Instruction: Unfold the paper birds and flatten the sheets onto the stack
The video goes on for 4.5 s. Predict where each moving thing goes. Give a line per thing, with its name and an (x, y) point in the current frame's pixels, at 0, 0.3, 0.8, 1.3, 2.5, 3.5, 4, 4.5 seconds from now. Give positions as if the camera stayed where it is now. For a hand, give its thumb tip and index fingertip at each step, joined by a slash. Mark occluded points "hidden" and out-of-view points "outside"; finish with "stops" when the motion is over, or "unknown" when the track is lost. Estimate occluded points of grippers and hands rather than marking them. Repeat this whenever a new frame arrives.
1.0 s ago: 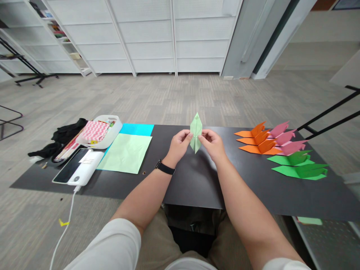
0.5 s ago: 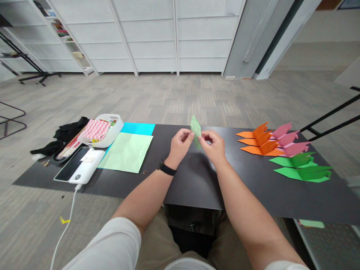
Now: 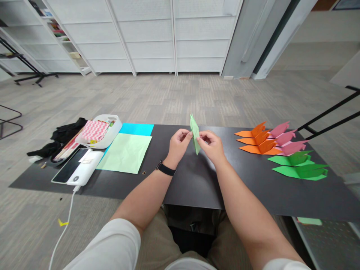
light green origami paper: (195, 133) (195, 134) (195, 131) (204, 140) (197, 140) (193, 134) (193, 136) (191, 133)
left hand: (192, 133)/(190, 136) (189, 132)/(189, 134) (194, 135)/(191, 134) (198, 143)/(196, 144) (194, 139)/(196, 139) (195, 136)/(192, 137) (194, 136)/(194, 134) (193, 135)/(193, 133)
right hand: (197, 138)/(196, 138) (198, 138)/(197, 138) (196, 139)/(198, 134) (199, 138)/(200, 136) (200, 140)/(197, 136) (198, 140)/(204, 137) (200, 136)/(203, 133) (197, 140)/(197, 132)

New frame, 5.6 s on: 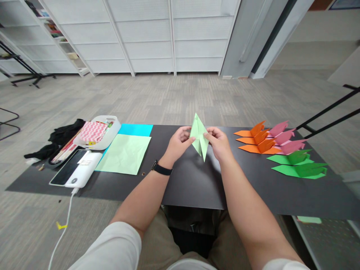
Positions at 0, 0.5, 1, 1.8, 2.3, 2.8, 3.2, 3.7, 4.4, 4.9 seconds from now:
light green origami paper: (199, 137) (196, 136) (196, 135) (197, 135) (197, 134) (196, 129) (197, 129) (197, 129) (199, 132) (192, 134)
left hand: (196, 138)/(192, 130) (193, 135)/(189, 129) (194, 138)/(192, 130) (194, 135)/(192, 138) (193, 136)/(185, 129) (199, 141)/(193, 136) (195, 137)/(193, 135) (189, 131)/(189, 135) (195, 142)/(192, 130) (180, 127)/(180, 126)
right hand: (203, 134)/(204, 134) (202, 135)/(202, 132) (202, 135)/(200, 130) (200, 136)/(201, 131) (200, 134)/(206, 138) (198, 136)/(197, 132) (197, 138)/(198, 130) (207, 130)/(205, 130) (213, 130)/(212, 129) (199, 141)/(199, 130)

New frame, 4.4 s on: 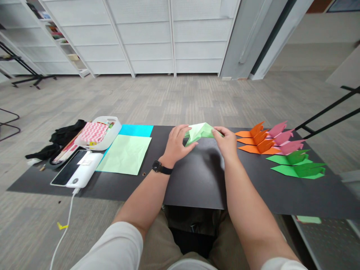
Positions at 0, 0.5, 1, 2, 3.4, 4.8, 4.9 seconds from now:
light green origami paper: (200, 132) (192, 134) (195, 137) (188, 133) (198, 156) (200, 157) (201, 158)
left hand: (196, 143)/(193, 131) (180, 127)/(180, 126) (176, 126)/(177, 128) (166, 121)/(165, 120) (196, 156)/(197, 146) (197, 171)/(194, 151) (200, 179)/(202, 161)
right hand: (213, 130)/(212, 130) (199, 142)/(200, 130) (214, 129)/(215, 124) (203, 147)/(203, 139) (200, 144)/(196, 140) (206, 153)/(205, 142) (206, 153)/(205, 141)

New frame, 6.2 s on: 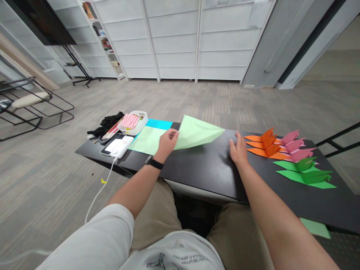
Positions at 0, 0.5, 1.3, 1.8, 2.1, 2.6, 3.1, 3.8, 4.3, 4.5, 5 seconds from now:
light green origami paper: (197, 133) (151, 140) stops
orange paper bird: (268, 151) (268, 151) (268, 151) (268, 151) (268, 151) (262, 151) (233, 151) (208, 142) (209, 144) (211, 145) (213, 141)
left hand: (177, 133)/(177, 135) (135, 148)/(132, 149) (156, 147)/(154, 141) (154, 148)/(154, 141) (160, 141)/(161, 136) (207, 145)/(211, 145) (208, 137)/(208, 134) (211, 137)/(210, 135) (212, 140)/(212, 138) (213, 143)/(214, 139) (212, 142)/(211, 135)
right hand: (231, 141)/(236, 131) (228, 142)/(233, 133) (224, 144)/(227, 135) (224, 144)/(227, 136) (223, 145)/(226, 137) (265, 151)/(266, 147) (243, 146)/(239, 143) (216, 131)/(216, 128) (218, 131)/(217, 132) (220, 130)/(220, 135) (218, 130)/(217, 133)

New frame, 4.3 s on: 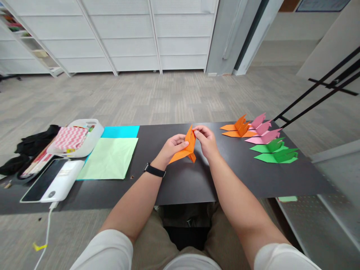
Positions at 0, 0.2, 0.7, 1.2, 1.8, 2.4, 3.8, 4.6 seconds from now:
orange paper bird: (187, 147) (190, 148) (190, 143) (184, 131) (182, 131) (183, 134) (189, 141) (189, 139)
left hand: (190, 144)/(189, 140) (191, 147)/(191, 141) (190, 147)/(187, 136) (181, 138)/(180, 132) (184, 139)/(181, 136) (182, 137)/(182, 135) (185, 144)/(184, 143) (184, 143)/(181, 137)
right hand: (194, 131)/(194, 132) (196, 129)/(197, 134) (194, 130)/(194, 133) (184, 138)/(185, 135) (185, 139)/(185, 136) (187, 137)/(190, 137) (191, 136)/(192, 136) (188, 140)/(193, 138)

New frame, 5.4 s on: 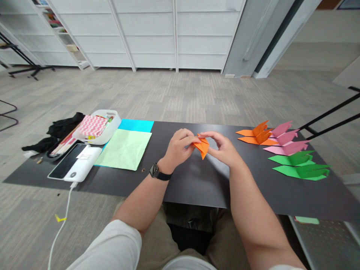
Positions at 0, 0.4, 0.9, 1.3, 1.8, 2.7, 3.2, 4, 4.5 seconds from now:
orange paper bird: (202, 147) (198, 147) (198, 138) (194, 138) (199, 138) (203, 140) (197, 137) (207, 132) (205, 137)
left hand: (199, 143)/(200, 144) (197, 143)/(199, 144) (198, 139)/(198, 135) (195, 136)/(195, 133) (199, 140)/(194, 130) (200, 141)/(197, 132) (191, 131)/(191, 131) (197, 135)/(198, 133) (185, 133)/(186, 130)
right hand: (202, 147)/(200, 136) (203, 150)/(199, 139) (206, 139)/(205, 134) (200, 142)/(200, 136) (208, 136)/(204, 133) (211, 136)/(212, 140) (207, 136)/(206, 129) (216, 131)/(215, 131) (229, 126)/(234, 122)

